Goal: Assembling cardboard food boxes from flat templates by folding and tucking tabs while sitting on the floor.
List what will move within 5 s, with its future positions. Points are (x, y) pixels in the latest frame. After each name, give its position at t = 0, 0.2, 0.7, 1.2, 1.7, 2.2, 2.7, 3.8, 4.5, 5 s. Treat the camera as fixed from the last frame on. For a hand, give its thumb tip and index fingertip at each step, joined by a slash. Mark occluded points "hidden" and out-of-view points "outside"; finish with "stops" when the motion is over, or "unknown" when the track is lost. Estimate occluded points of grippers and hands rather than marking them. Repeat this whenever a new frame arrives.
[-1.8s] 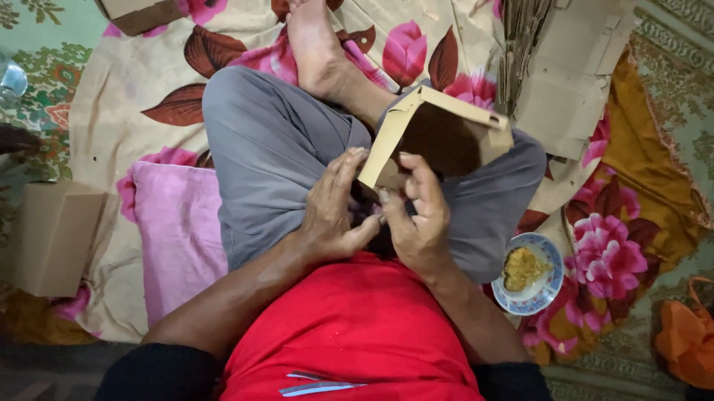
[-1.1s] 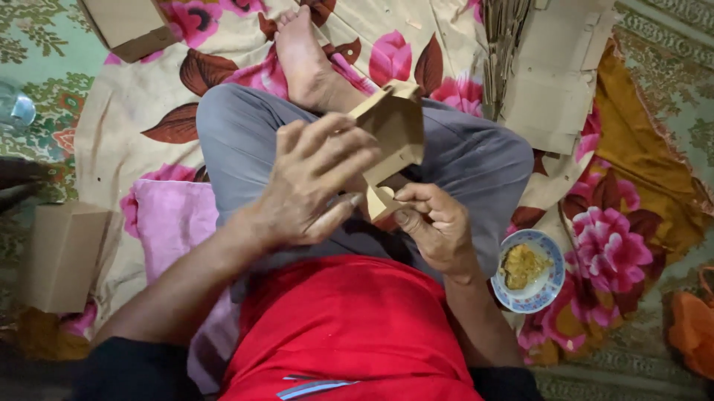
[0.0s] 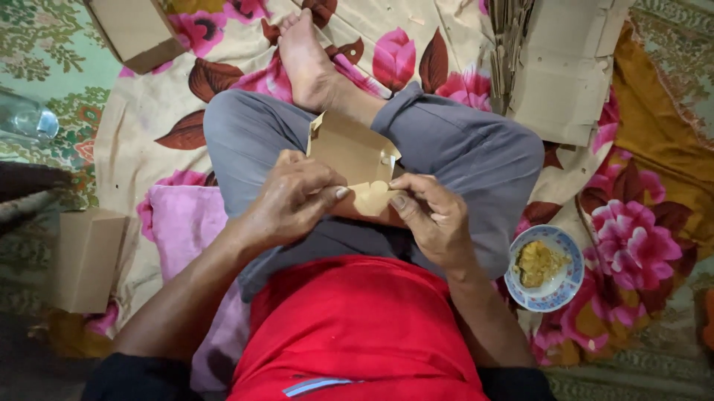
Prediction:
brown cardboard food box: (355, 167) (352, 163) (354, 175) (360, 180) (356, 180) stops
left hand: (341, 192)/(345, 194) (341, 182)/(346, 189) (356, 185)/(366, 189) (363, 188)/(372, 194) (368, 190)/(377, 185) (363, 191)/(373, 193) (363, 189)/(369, 186) (360, 186)/(361, 180) (364, 190)/(364, 175) (361, 199)/(365, 191)
right hand: (394, 198)/(391, 186) (386, 195)/(398, 163) (370, 196)/(391, 170) (387, 190)/(379, 183) (386, 183)/(378, 179) (383, 187)/(373, 189) (380, 188)/(376, 190) (383, 191)/(377, 185) (373, 202)/(374, 199) (377, 204)/(381, 197)

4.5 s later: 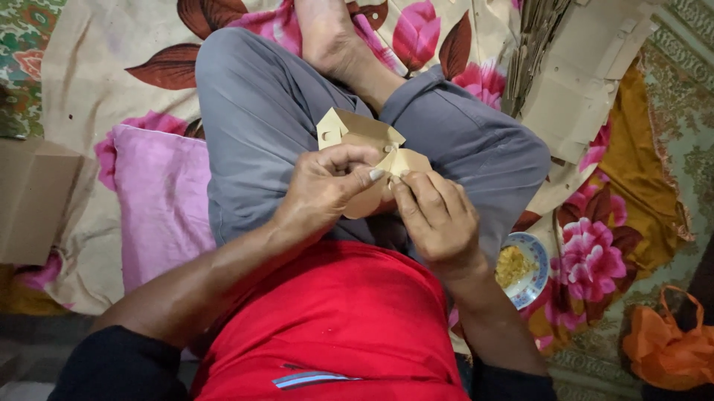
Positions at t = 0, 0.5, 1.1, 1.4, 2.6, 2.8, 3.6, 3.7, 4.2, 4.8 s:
brown cardboard food box: (371, 163) (372, 164) (376, 165) (375, 168) (381, 169) (379, 158) (375, 120) (371, 111) (367, 92) (384, 123)
left hand: (382, 173)/(384, 156) (377, 181)/(381, 173) (380, 218)/(381, 210) (377, 228)/(378, 227) (381, 270)/(387, 265) (389, 259)/(393, 254) (405, 216)/(392, 215) (395, 213)/(386, 213) (389, 198)/(387, 195) (390, 183)/(398, 161)
right hand: (396, 189)/(395, 185) (398, 191)/(404, 185) (386, 213)/(397, 199) (385, 222)/(391, 208) (439, 223)/(443, 206) (435, 219)/(440, 202) (517, 138)/(487, 123) (509, 129)/(479, 112) (438, 117)/(440, 98) (458, 162)/(454, 155)

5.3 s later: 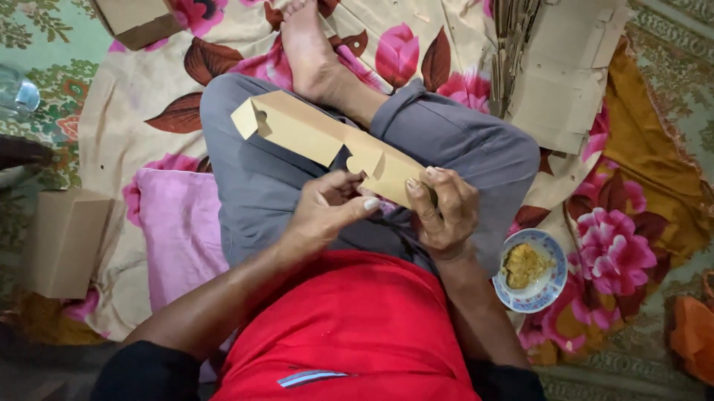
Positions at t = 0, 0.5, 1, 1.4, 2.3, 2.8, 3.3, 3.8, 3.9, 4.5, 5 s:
brown cardboard food box: (340, 147) (359, 145) (378, 168) (378, 167) (383, 177) (387, 189) (388, 196) (384, 175) (381, 160) (382, 153) (376, 160)
left hand: (380, 203)/(376, 182) (396, 167)/(394, 180) (383, 197)/(394, 198) (376, 199)/(382, 201) (362, 218)/(384, 200) (360, 222)/(382, 218) (367, 219)/(381, 220) (368, 206)/(368, 196) (363, 203)/(351, 208) (379, 194)/(378, 198) (371, 187)/(372, 209)
right hand: (408, 188)/(402, 182) (376, 240)/(396, 191) (395, 194)/(417, 174) (390, 189)/(404, 174) (418, 186)/(401, 181) (407, 190)/(376, 167) (409, 171)/(397, 155) (391, 155)/(389, 130) (393, 157)/(395, 120) (379, 199)/(389, 180) (380, 204)/(382, 184)

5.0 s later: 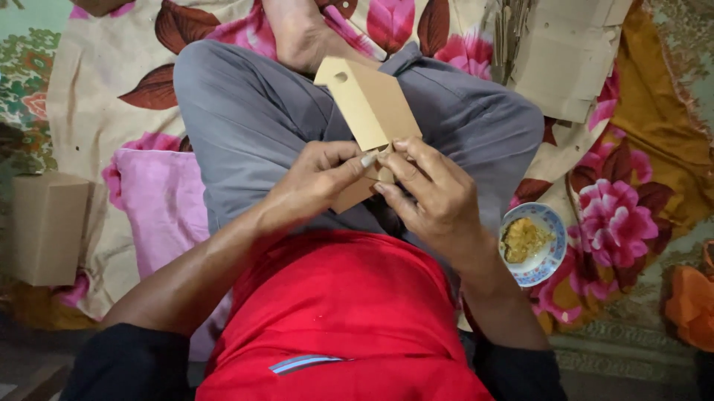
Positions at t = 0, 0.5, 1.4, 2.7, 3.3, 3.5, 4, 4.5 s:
brown cardboard food box: (374, 128) (369, 129) (368, 131) (373, 130) (370, 134) (369, 133) (361, 137) (345, 117)
left hand: (368, 159)/(369, 183) (360, 174)/(373, 162) (370, 169)/(380, 165) (371, 171)/(374, 168) (370, 175)/(373, 166) (373, 176)/(375, 167) (376, 184)/(375, 176) (313, 180)/(313, 137)
right hand: (378, 178)/(380, 155) (376, 176)/(379, 163) (406, 166)/(394, 158) (391, 183)/(389, 179) (385, 182)/(387, 175) (383, 183)/(381, 173) (396, 185)/(403, 167) (468, 153)/(455, 132)

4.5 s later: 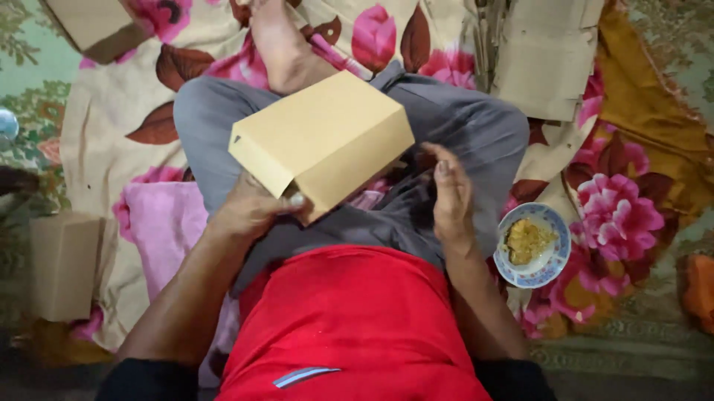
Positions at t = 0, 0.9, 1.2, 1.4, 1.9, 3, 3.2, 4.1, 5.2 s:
brown cardboard food box: (324, 143) (372, 156) (411, 123) (385, 133) (350, 144) (334, 154) (333, 154) (366, 109) (362, 136)
left hand: (299, 205)/(296, 164) (302, 188)/(310, 168) (302, 153)/(306, 138) (298, 152)/(301, 136) (340, 181)/(321, 137) (314, 164)/(308, 143) (336, 175)/(340, 159) (332, 119)/(338, 121) (354, 146)/(352, 139)
right hand: (443, 163)/(429, 144) (446, 174)/(435, 171) (412, 183)/(421, 183) (367, 180)/(380, 182) (357, 189)/(348, 173) (372, 176)/(351, 169) (363, 189)/(357, 178) (411, 140)/(416, 124) (356, 189)/(356, 187)

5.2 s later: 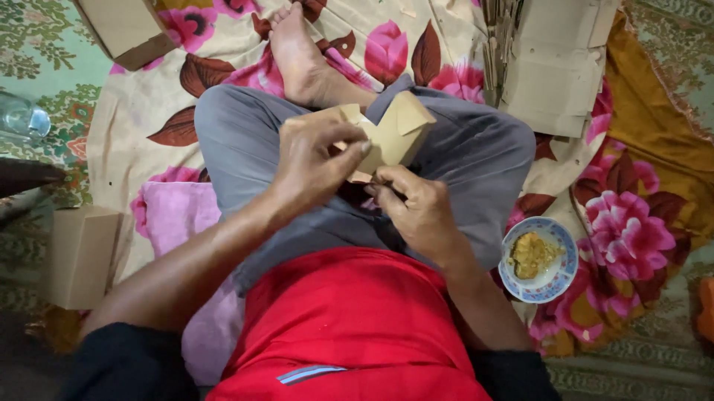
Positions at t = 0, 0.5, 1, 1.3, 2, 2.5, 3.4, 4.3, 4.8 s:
brown cardboard food box: (377, 136) (367, 148) (369, 150) (378, 162) (384, 178) (378, 178) (378, 174) stops
left hand: (368, 146)/(367, 139) (339, 187)/(343, 180) (344, 188)/(346, 194) (371, 231)/(370, 225) (382, 171)/(382, 176) (374, 189)/(363, 189) (381, 191)/(376, 194) (387, 200)/(381, 201) (388, 207)/(388, 204)
right hand: (369, 187)/(369, 185) (393, 186)/(393, 185) (396, 191)/(395, 187) (411, 198)/(413, 195) (406, 215)/(407, 212) (407, 209)/(410, 206) (415, 199)/(421, 198) stops

